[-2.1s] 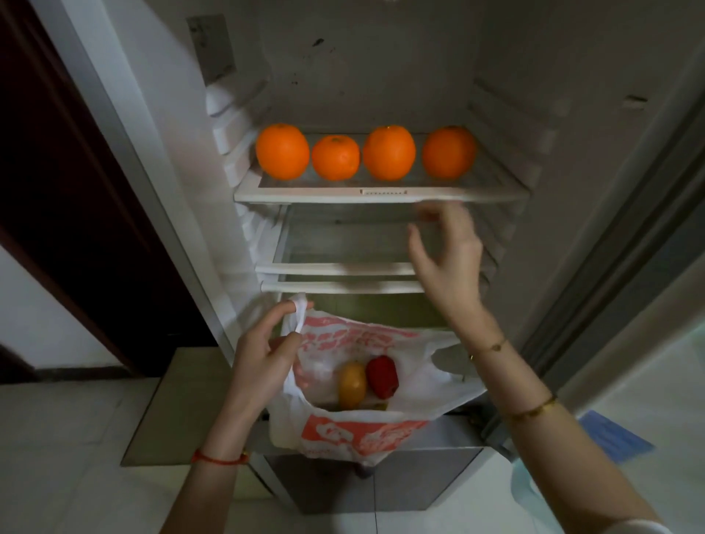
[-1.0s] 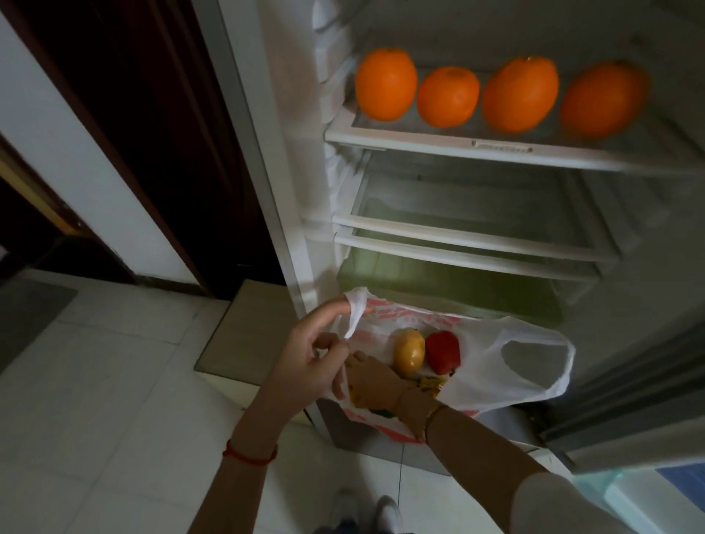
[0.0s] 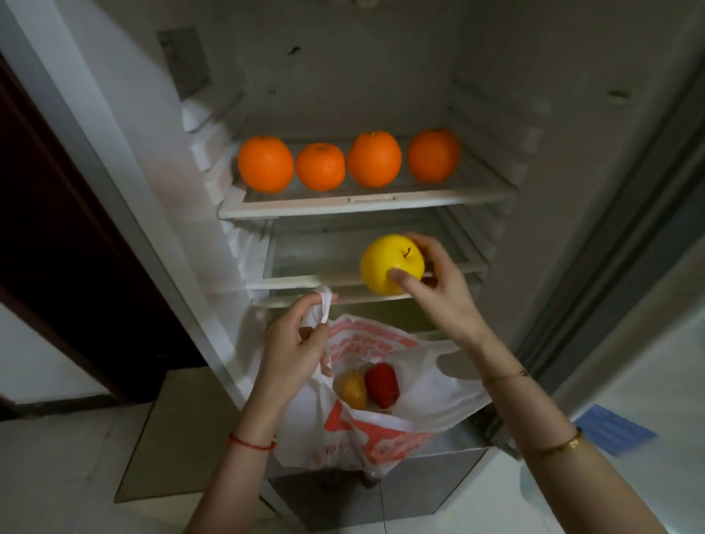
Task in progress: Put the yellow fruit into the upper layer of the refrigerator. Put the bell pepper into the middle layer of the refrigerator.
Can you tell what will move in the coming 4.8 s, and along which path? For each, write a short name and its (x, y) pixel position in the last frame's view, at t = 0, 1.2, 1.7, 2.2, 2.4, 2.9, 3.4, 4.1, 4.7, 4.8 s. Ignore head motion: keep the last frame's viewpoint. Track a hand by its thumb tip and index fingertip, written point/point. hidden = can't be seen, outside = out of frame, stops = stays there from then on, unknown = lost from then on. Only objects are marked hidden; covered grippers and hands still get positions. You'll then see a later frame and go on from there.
white plastic bag with red print: (369, 402) (381, 402) (380, 408) (392, 400) (386, 400) (371, 401) (359, 402) (339, 394) (353, 395) (359, 399)
large yellow pear with stem: (392, 264) (472, 156) stops
small glossy yellow fruit: (351, 390) (351, 390) (351, 390) (348, 400) (346, 400) (323, 374) (330, 307) (285, 244) stops
left hand: (322, 323)/(334, 295) (320, 324)/(323, 296) (307, 351)/(312, 319) (297, 387)/(300, 348) (298, 391)/(300, 355) (282, 383)/(286, 343) (278, 354)/(277, 320) (268, 345)/(270, 311) (289, 344)/(297, 312) (293, 348)/(301, 315)
right hand: (391, 274)/(401, 239) (465, 148)/(500, 144) (368, 335)/(365, 339) (332, 403)/(334, 367) (334, 403)/(339, 364) (318, 398)/(318, 347) (332, 332)/(341, 282) (281, 260)/(297, 225) (321, 261)/(329, 251) (335, 278)/(339, 278)

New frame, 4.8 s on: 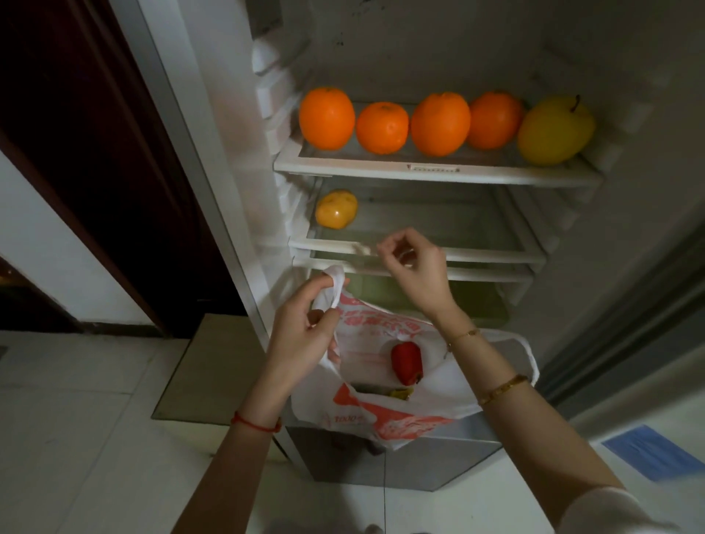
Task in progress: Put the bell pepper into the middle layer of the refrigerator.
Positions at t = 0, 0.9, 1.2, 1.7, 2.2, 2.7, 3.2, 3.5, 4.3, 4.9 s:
white plastic bag with red print: (391, 372) (396, 373) (393, 371) (389, 373) (384, 364) (381, 359) (388, 367) (402, 373) (412, 377) (391, 371)
red bell pepper: (407, 362) (402, 365) (381, 344) (387, 300) (390, 211) (385, 205) stops
green bell pepper: (358, 400) (358, 400) (358, 400) (358, 400) (358, 400) (358, 400) (358, 400) (358, 400) (351, 385) (437, 240)
left hand: (332, 311)/(345, 279) (329, 321)/(339, 286) (327, 316)/(335, 281) (325, 311)/(334, 275) (322, 306)/(330, 269) (323, 302)/(331, 267) (323, 321)/(337, 284) (330, 345)/(343, 304) (332, 352)/(342, 311) (332, 317)/(340, 279)
right hand: (382, 248)/(385, 249) (407, 376)/(392, 335) (379, 338)/(380, 321) (382, 313)/(380, 295) (375, 223)/(403, 201) (370, 221)/(399, 198) (382, 306)/(388, 313) (372, 393)/(374, 378) (341, 405)/(349, 374) (434, 256)/(455, 235)

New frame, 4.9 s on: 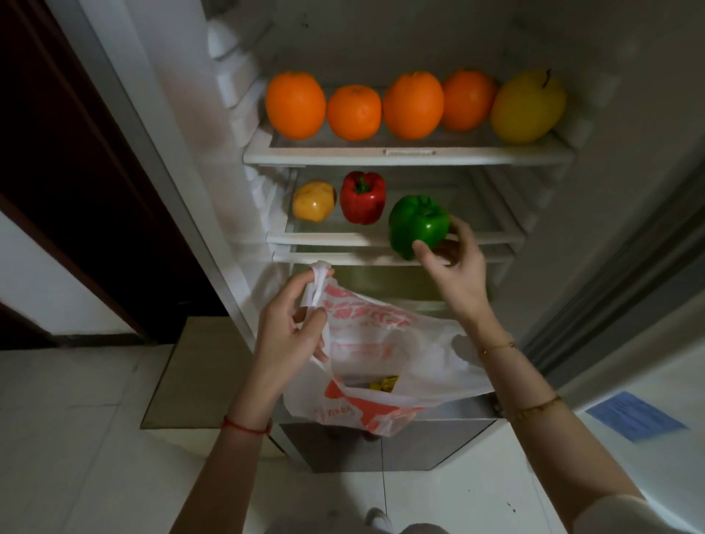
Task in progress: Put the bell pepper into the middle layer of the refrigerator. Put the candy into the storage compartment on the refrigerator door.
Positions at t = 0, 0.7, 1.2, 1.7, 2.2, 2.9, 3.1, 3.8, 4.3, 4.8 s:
white plastic bag with red print: (380, 361) (376, 357) (401, 370) (394, 379) (382, 385) (400, 388) (399, 393) (419, 387) stops
green bell pepper: (418, 226) (415, 194) stops
gold and blue wrapped candy: hidden hidden (380, 403) (380, 403) (369, 410) (386, 356) (414, 365) (594, 455) (567, 451) (564, 461)
left hand: (317, 312)/(323, 272) (330, 307)/(339, 265) (337, 329)/(349, 298) (338, 357)/(347, 330) (333, 350)/(344, 328) (345, 334)/(352, 320) (369, 334)/(373, 318) (415, 329)/(422, 308) (412, 324)/(419, 306) (399, 327)/(406, 308)
right hand: (416, 242)/(436, 219) (413, 212)/(451, 193) (373, 368)/(373, 372) (392, 396)/(397, 389) (382, 415)/(372, 387) (380, 368)/(392, 361) (405, 368)/(415, 363) (583, 450)/(591, 468) (550, 443)/(569, 480) (568, 442)/(577, 470)

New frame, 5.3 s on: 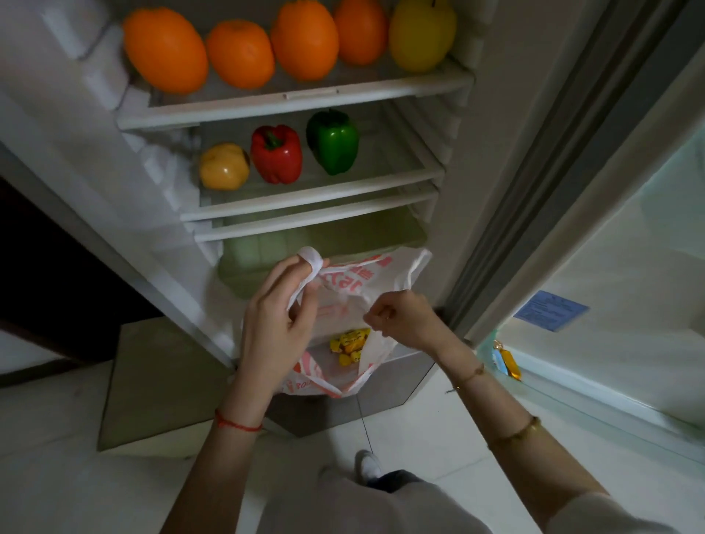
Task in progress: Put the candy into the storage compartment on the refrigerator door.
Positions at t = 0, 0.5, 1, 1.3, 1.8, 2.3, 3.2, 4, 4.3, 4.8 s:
white plastic bag with red print: (336, 319) (347, 317) (346, 309) (346, 319) (351, 323) (362, 332) (394, 343) (375, 333) (357, 322) (374, 321)
gold and yellow wrapped candies: (349, 341) (349, 341) (349, 341) (342, 350) (342, 321) (419, 318) (510, 355) stops
left hand: (311, 286)/(313, 264) (295, 283)/(301, 261) (299, 281)/(307, 264) (301, 288)/(311, 272) (310, 289)/(320, 269) (351, 283)/(358, 265) (382, 278)/(384, 255) (329, 284)/(333, 261) (307, 279)/(315, 253) (317, 282)/(324, 249)
right hand: (365, 315)/(370, 321) (349, 330)/(343, 319) (348, 337)/(340, 316) (357, 349)/(348, 326) (334, 332)/(342, 318) (418, 308)/(411, 318) (498, 352)/(517, 365) (364, 340)/(355, 341) (365, 352)/(358, 333) (369, 365)/(359, 329)

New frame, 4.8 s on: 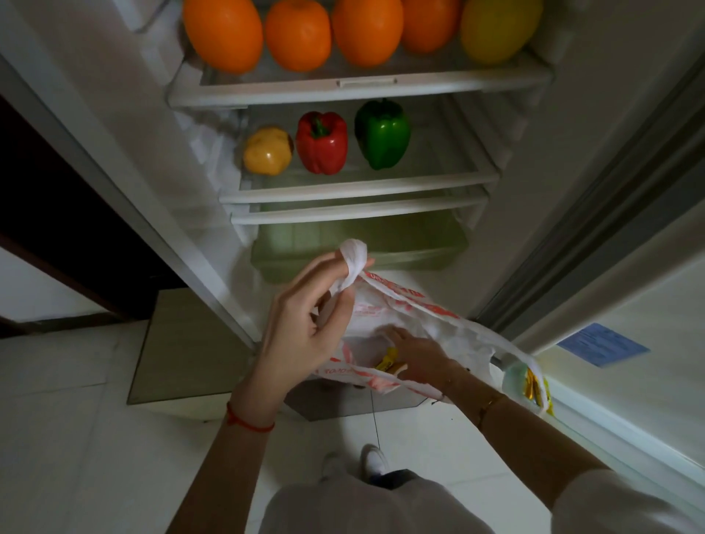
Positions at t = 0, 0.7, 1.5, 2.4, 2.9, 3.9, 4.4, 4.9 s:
white plastic bag with red print: (402, 336) (399, 344) (399, 340) (416, 359) (434, 369) (435, 370) (416, 362) (347, 421)
yellow wrapped candies: (387, 359) (382, 373) (371, 357) (510, 371) (585, 389) (555, 382) stops
left hand: (347, 285)/(358, 251) (364, 302)/(381, 279) (367, 300)/(383, 278) (482, 305)/(497, 276) (527, 328)/(531, 293) (514, 344)/(516, 307) (434, 354)/(442, 312) (220, 484)/(236, 454)
right hand: (388, 370)/(382, 330) (390, 366)/(378, 346) (392, 362)/(378, 335) (498, 384)/(509, 383) (574, 391)/(606, 425) (542, 427)/(558, 429) (531, 376)/(539, 393) (406, 387)/(418, 407)

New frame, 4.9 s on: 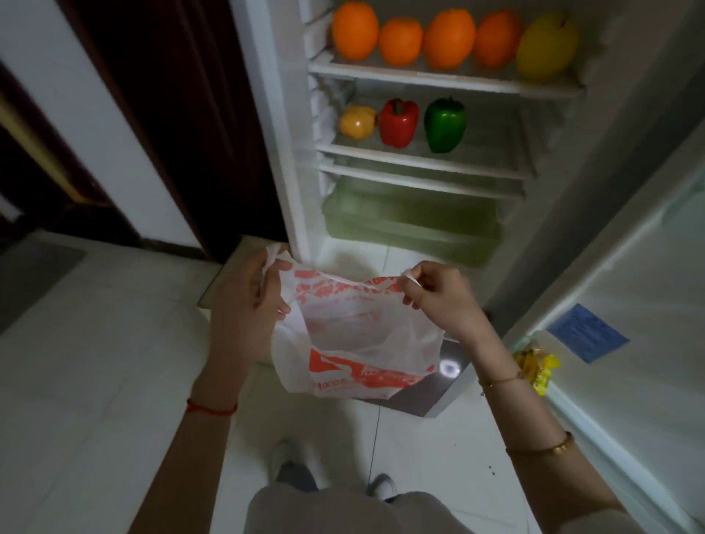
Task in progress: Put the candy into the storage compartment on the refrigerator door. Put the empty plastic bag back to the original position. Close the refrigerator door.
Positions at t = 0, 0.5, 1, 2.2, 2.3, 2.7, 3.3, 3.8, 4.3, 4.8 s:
white plastic bag with red print: (352, 336) (265, 360) (220, 310) (265, 268) (266, 268) (252, 262) (250, 268) (250, 268) (250, 268) hidden
left hand: (269, 266)/(281, 262) (136, 290)/(146, 279) (108, 232)/(124, 238) (218, 227)/(226, 227) (216, 227)/(223, 233) (198, 181)/(206, 170) (194, 191)/(206, 174) (244, 261)/(261, 247) (341, 394)/(370, 377) (552, 451)/(586, 435)
right hand: (400, 278)/(404, 294) (259, 272)/(260, 282) (202, 208)/(205, 214) (247, 195)/(258, 183) (247, 194)/(257, 182) (238, 187)/(252, 172) (241, 228)/(265, 214) (308, 362)/(340, 350) outside outside

